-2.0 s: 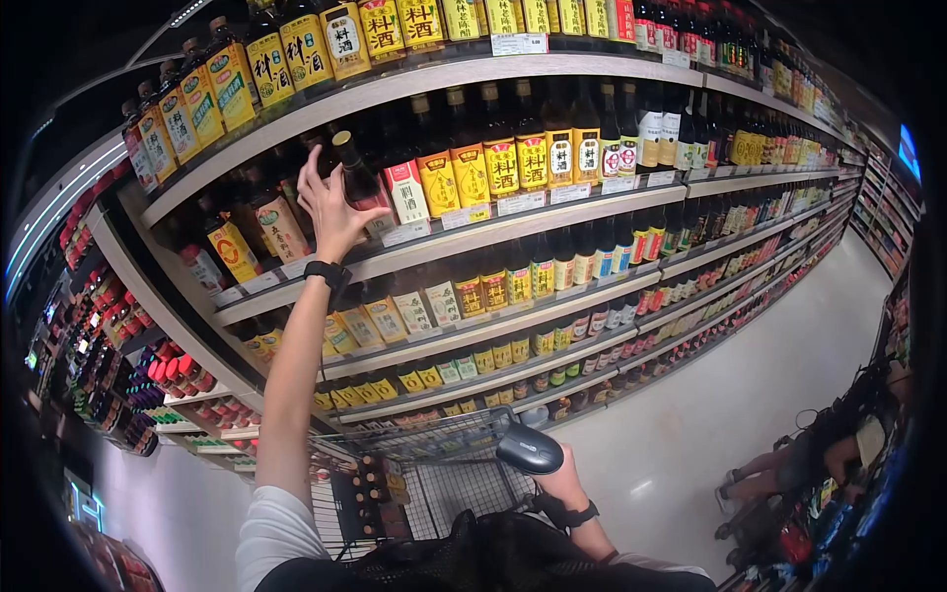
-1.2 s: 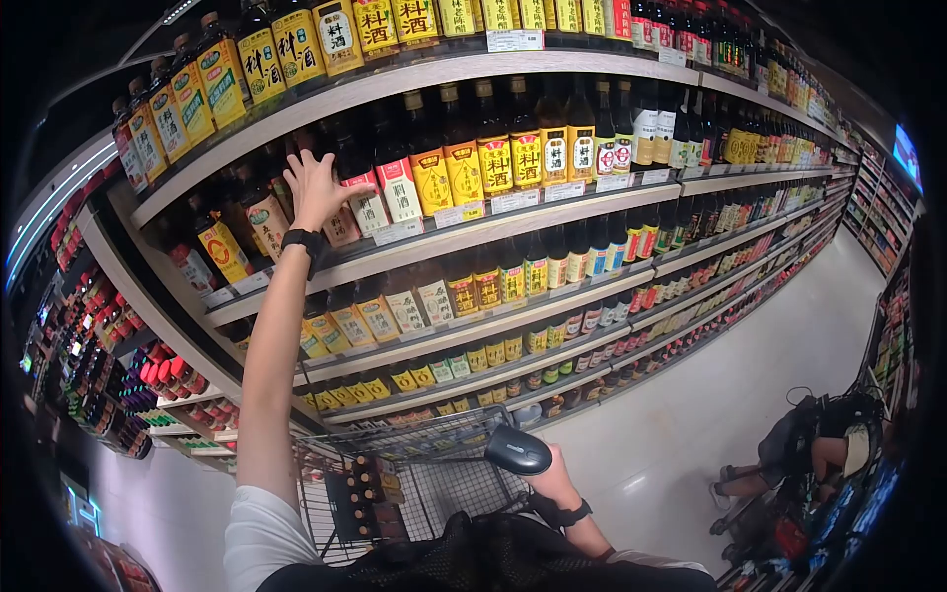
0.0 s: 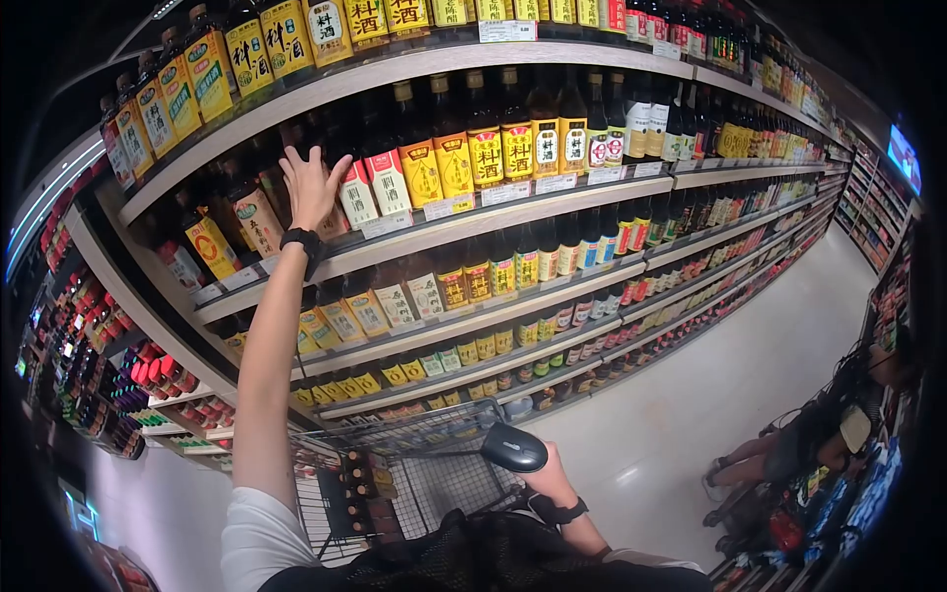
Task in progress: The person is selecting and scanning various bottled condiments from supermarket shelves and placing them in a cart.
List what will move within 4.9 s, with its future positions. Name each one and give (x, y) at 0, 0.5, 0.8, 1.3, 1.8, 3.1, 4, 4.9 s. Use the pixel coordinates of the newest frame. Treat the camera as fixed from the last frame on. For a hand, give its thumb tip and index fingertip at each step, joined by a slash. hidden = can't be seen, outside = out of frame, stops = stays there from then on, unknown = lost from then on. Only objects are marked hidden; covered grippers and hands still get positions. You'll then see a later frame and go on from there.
black barcode scanner: (513, 447) (512, 447) (507, 452) (502, 494) (494, 497) (491, 490) (490, 480) (490, 472)
wire shopping cart: (407, 477) (407, 477) (407, 477) (385, 477) (370, 485) (363, 486) stops
left hand: (347, 159)/(317, 151) (342, 166)/(314, 142) (358, 368)/(349, 349) (398, 558)/(388, 556) (397, 560)/(387, 552) (393, 559)/(380, 561) (395, 554)/(380, 557) (396, 548)/(382, 552)
right hand: (508, 465)/(511, 443) (505, 466)/(508, 442) (511, 467)/(513, 448) (509, 501)/(512, 488) (496, 504)/(501, 490) (493, 505)/(502, 493) (492, 493)/(500, 483) (490, 482)/(499, 475)

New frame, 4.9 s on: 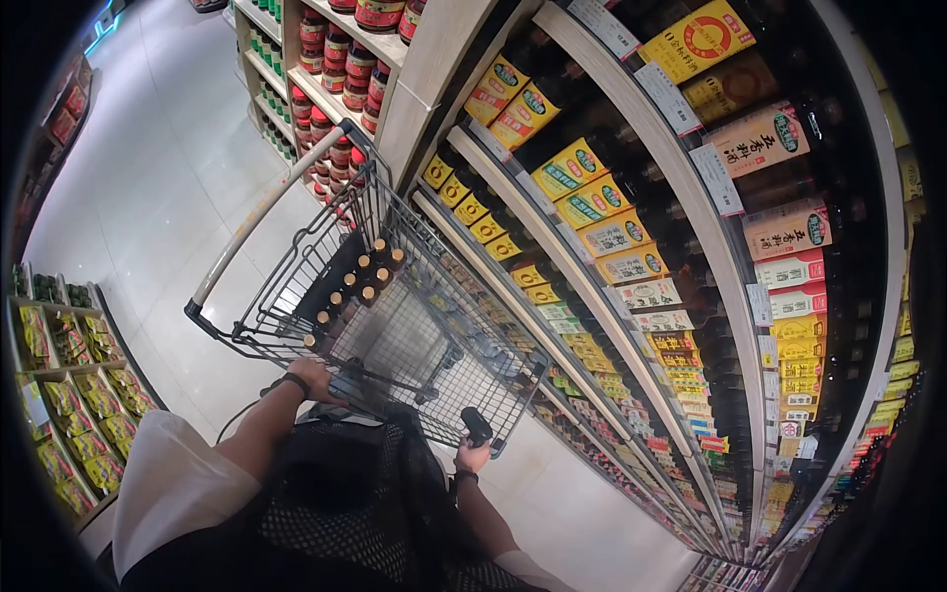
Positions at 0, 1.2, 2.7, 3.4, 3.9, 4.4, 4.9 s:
black barcode scanner: (475, 426) (489, 425) (599, 402) (571, 445) (548, 450) (560, 442) (583, 443)
wire shopping cart: (382, 323) (411, 333) stops
cooking wine bottle with tan label: hidden (364, 298) (524, 361) (479, 309) (499, 326) (491, 323) (492, 333)
left hand: (346, 410)/(319, 384) (372, 298)/(367, 284) (548, 392)/(573, 353) (469, 310)/(495, 318) (525, 361)/(523, 341) (500, 336)/(524, 329) (516, 365)/(525, 337)
right hand: (466, 434)/(476, 436) (479, 437)/(494, 437) (551, 433)/(577, 393) (578, 464)/(592, 446) (560, 467)/(570, 450) (555, 467)/(573, 447) (571, 459)/(590, 445)

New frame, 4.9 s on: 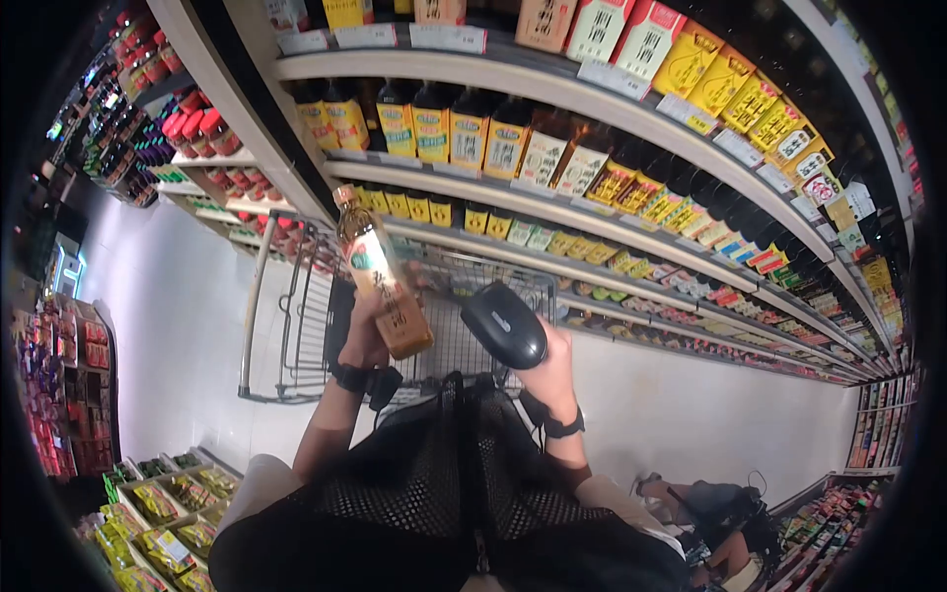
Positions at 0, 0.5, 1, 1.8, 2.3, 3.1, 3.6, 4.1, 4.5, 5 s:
black barcode scanner: (505, 326) (530, 331) (554, 344) (542, 348) (543, 346) (542, 348) (532, 342) (526, 338) (525, 337) (529, 360)
cooking wine bottle with tan label: (380, 278) (440, 54) outside outside outside outside outside stops
left hand: (370, 287)/(404, 265) (461, 92)/(442, 13) (473, 5)/outside outside outside outside outside outside outside (363, 349)/(364, 330)
right hand: (504, 346)/(512, 324) (524, 357)/(535, 330) (543, 371)/(557, 342) (535, 376)/(548, 348) (537, 375)/(549, 347) (536, 374)/(551, 344) (527, 369)/(540, 339) (523, 367)/(532, 337) (527, 364)/(536, 336) (527, 375)/(534, 363)

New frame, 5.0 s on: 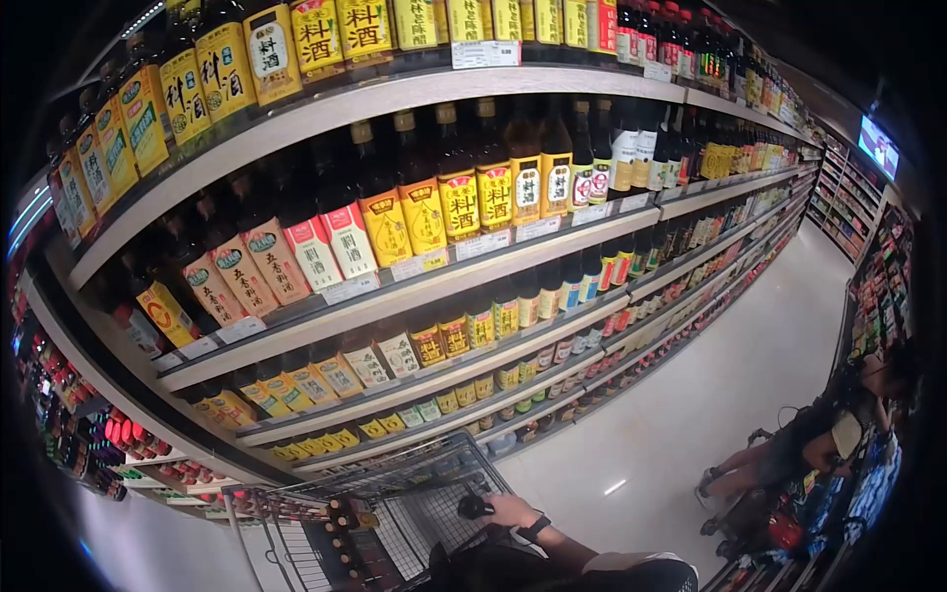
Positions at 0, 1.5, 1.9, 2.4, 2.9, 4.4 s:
black barcode scanner: (473, 506) (474, 532) (475, 529) (477, 530) (478, 529) (345, 522)
cooking wine bottle with yellow label: hidden hidden hidden (349, 524) (358, 542) (289, 528)
left hand: (357, 566)/(349, 551) outside (337, 542)/(332, 537) (355, 527)/(348, 518) (363, 538)/(360, 538) (269, 530)/(288, 513)
right hand: (479, 518)/(481, 505) (479, 552)/(483, 532) (479, 551)/(485, 526) (480, 551)/(485, 532) (480, 548)/(486, 527) (361, 546)/(351, 529)

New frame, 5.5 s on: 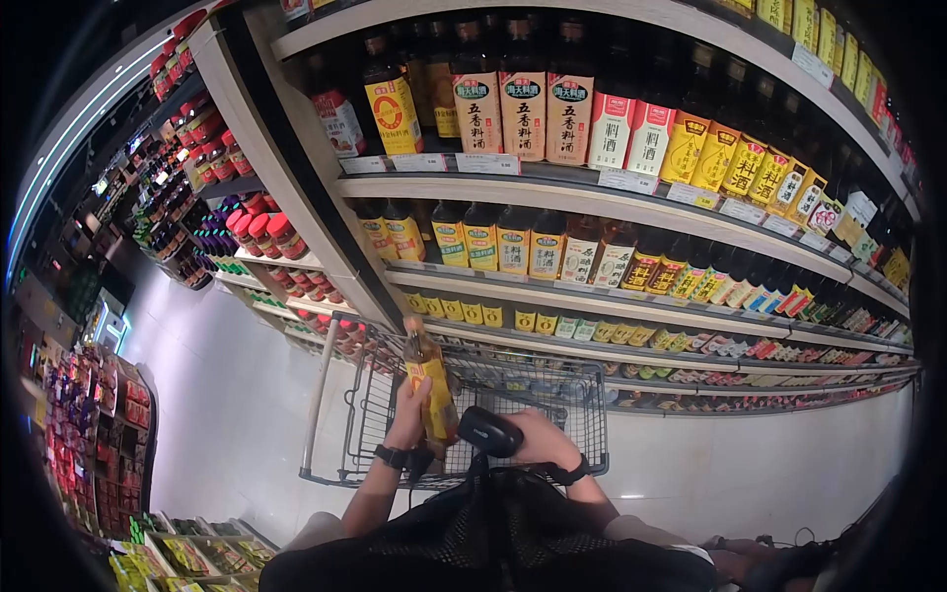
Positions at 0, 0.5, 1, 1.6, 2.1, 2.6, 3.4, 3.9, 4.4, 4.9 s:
black barcode scanner: (490, 432) (501, 430) (518, 421) (527, 417) (523, 419) (517, 420) (518, 421) (548, 452) (504, 470) (528, 466)
cooking wine bottle with yellow label: (431, 388) (382, 171) (408, 102) (427, 102) (432, 105) stops
left hand: (426, 377)/(433, 371) (373, 142)/(383, 144) (431, 122)/(416, 97) (452, 111)/(405, 67) (446, 99)/(398, 58) (447, 96)/(394, 67) (423, 101)/(389, 61) (409, 488)/(408, 480) (421, 491)/(413, 488) (422, 384)/(415, 377)
right hand: (506, 451)/(491, 431) (511, 446)/(501, 423) (525, 438)/(523, 418) (531, 434)/(533, 415) (526, 436)/(526, 414) (520, 436)/(520, 418) (522, 440)/(522, 418) (551, 468)/(557, 460) (536, 471)/(541, 461) (529, 477)/(537, 465)

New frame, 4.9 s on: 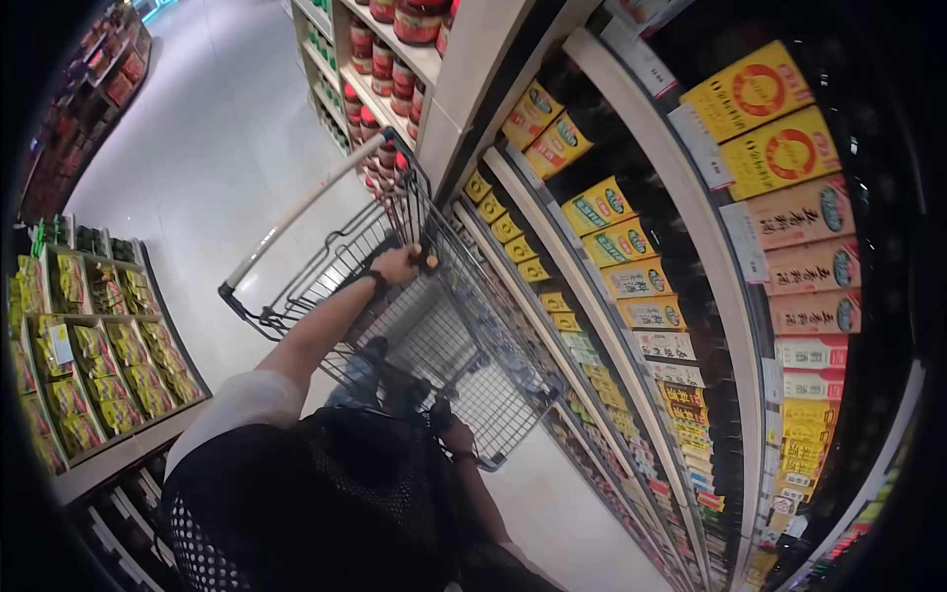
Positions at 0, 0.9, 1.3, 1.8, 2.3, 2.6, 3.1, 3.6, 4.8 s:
black barcode scanner: (440, 414) (466, 401) (484, 390) (510, 396) (512, 406) (460, 432) (454, 429) (498, 417) (506, 429)
amber bottle with red and white label: (419, 266) (433, 301) (427, 389) (464, 360) (458, 333) (448, 331) (449, 329) (464, 299) (756, 7)
left hand: (415, 273)/(413, 257) (431, 307)/(433, 295) (402, 370)/(404, 358) (446, 334)/(459, 305) (464, 348)/(461, 291) (450, 351)/(443, 283) (446, 352)/(440, 302) (492, 320)/(480, 259) (741, 32)/outside
right hand: (434, 427)/(446, 418) (454, 412)/(470, 408) (461, 408)/(466, 391) (474, 416)/(488, 396) (484, 424)/(495, 409) (455, 461)/(469, 425) (450, 456)/(465, 423) (475, 434)/(490, 419) (482, 443)/(498, 429)

